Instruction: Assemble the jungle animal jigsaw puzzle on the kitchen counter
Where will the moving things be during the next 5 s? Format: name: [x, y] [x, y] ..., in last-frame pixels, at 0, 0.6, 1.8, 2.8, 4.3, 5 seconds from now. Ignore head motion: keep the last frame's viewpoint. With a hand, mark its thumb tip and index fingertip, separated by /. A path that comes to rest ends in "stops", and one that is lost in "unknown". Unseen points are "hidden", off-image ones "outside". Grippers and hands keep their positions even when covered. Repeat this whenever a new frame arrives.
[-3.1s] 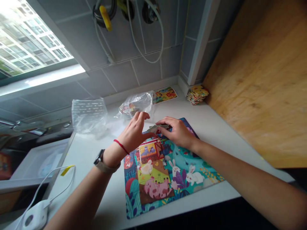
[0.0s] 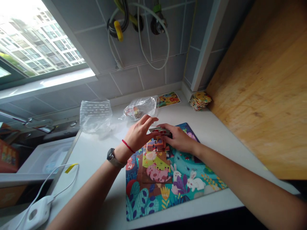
stack of red farm puzzle pieces: [160, 132] [167, 123] [160, 143] [161, 134] [162, 137] [160, 138]
farm puzzle section with pigs: [157, 163] [160, 165] [165, 191] [158, 181] [153, 189] [154, 190]
left hand: [159, 130]/[158, 121] [155, 165]/[155, 143] [155, 159]/[154, 154] [163, 164]/[149, 144] [142, 151]/[145, 143] [147, 157]/[148, 150]
right hand: [160, 137]/[155, 129] [165, 124]/[166, 117] [161, 147]/[153, 138] [159, 137]/[156, 128] [158, 142]/[156, 132] [158, 141]/[156, 131]

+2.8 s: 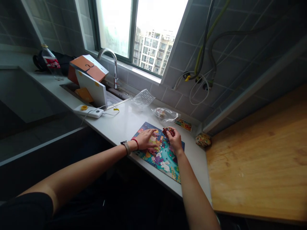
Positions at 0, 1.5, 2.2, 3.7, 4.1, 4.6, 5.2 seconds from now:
stack of red farm puzzle pieces: [168, 132] [167, 133] [166, 133] [166, 134] [166, 134] [163, 137] [161, 146]
left hand: [157, 145]/[158, 131] [153, 130]/[157, 128] [153, 134]/[155, 133] [146, 140]/[152, 135] [141, 151]/[153, 141] [141, 150]/[150, 142] [142, 148]/[149, 144]
right hand: [167, 130]/[168, 127] [165, 132]/[166, 129] [165, 132]/[166, 129] [164, 133]/[165, 130] [163, 133]/[165, 130] [162, 136]/[161, 133] [160, 146]/[157, 142]

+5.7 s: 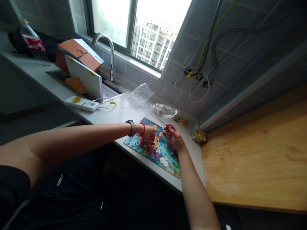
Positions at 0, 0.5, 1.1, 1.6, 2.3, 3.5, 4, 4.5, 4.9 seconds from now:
stack of red farm puzzle pieces: [168, 130] [169, 130] [169, 130] [168, 130] [161, 129] stops
farm puzzle section with pigs: [151, 144] [152, 145] [153, 143] [153, 143] [154, 129] hidden hidden hidden hidden
left hand: [148, 147]/[151, 143] [148, 149]/[155, 143] [150, 144]/[156, 140] [151, 145]/[156, 141] [154, 133]/[157, 125] [152, 132]/[158, 127] [152, 135]/[163, 125] [153, 134]/[162, 127] [154, 137]/[160, 126]
right hand: [169, 129]/[169, 125] [169, 128]/[170, 125] [169, 128]/[170, 125] [168, 128]/[169, 125] [162, 129]/[161, 125] [156, 134]/[159, 124] [156, 133]/[159, 125] stops

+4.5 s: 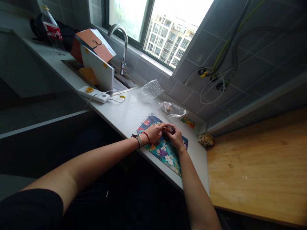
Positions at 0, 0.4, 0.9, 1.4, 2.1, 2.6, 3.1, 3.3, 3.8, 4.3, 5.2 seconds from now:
stack of red farm puzzle pieces: [169, 130] [170, 129] [171, 129] [177, 128] [178, 114] [171, 109] stops
left hand: [160, 132]/[170, 125] [161, 135]/[168, 125] [161, 136]/[168, 124] [161, 138]/[166, 136] [156, 115]/[157, 116] [155, 116]/[157, 117] [155, 114]/[156, 115] stops
right hand: [165, 130]/[166, 125] [165, 131]/[167, 126] [167, 129]/[168, 123] [178, 124]/[177, 123] [177, 111]/[179, 112] [173, 105]/[173, 108] unknown

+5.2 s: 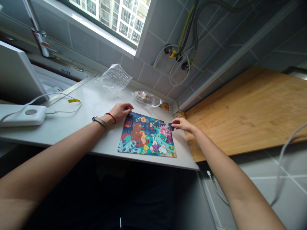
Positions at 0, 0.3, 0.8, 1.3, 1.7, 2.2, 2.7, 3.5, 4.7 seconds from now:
stack of blue jungle puzzle pieces: [171, 126] [170, 129] [168, 131] [171, 132] [168, 130] [171, 130] [172, 134] [172, 142] [174, 151]
right hand: [169, 126]/[170, 125] [167, 134]/[168, 128] [166, 136]/[168, 129] [168, 138]/[171, 134] [166, 135]/[167, 130] [167, 136]/[170, 129] [169, 141]/[171, 132] [171, 149]/[172, 139] [174, 160]/[173, 148]

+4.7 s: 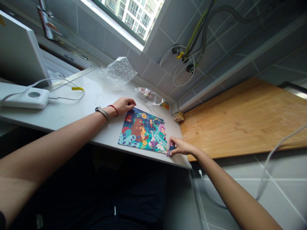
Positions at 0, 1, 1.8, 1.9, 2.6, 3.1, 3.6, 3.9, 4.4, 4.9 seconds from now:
stack of blue jungle puzzle pieces: [171, 149] [163, 139] [146, 114] [146, 113] [145, 119] [146, 119] [146, 124] [145, 124] [145, 125] [146, 129]
left hand: [134, 106]/[135, 107] [134, 106]/[135, 107] [134, 106]/[136, 106] [133, 106]/[136, 106] [133, 106]/[135, 106] [134, 106]/[136, 106] [133, 107]/[135, 108] [133, 108]/[134, 110] [136, 112]/[136, 113] [137, 116]/[138, 111]
right hand: [170, 157]/[170, 146] [160, 146]/[164, 140] [145, 119]/[145, 110] [145, 119]/[145, 110] [144, 126]/[143, 117] [145, 125]/[145, 117] [144, 130]/[144, 123] [143, 133]/[143, 123] [144, 133]/[145, 126] [144, 141]/[145, 130]

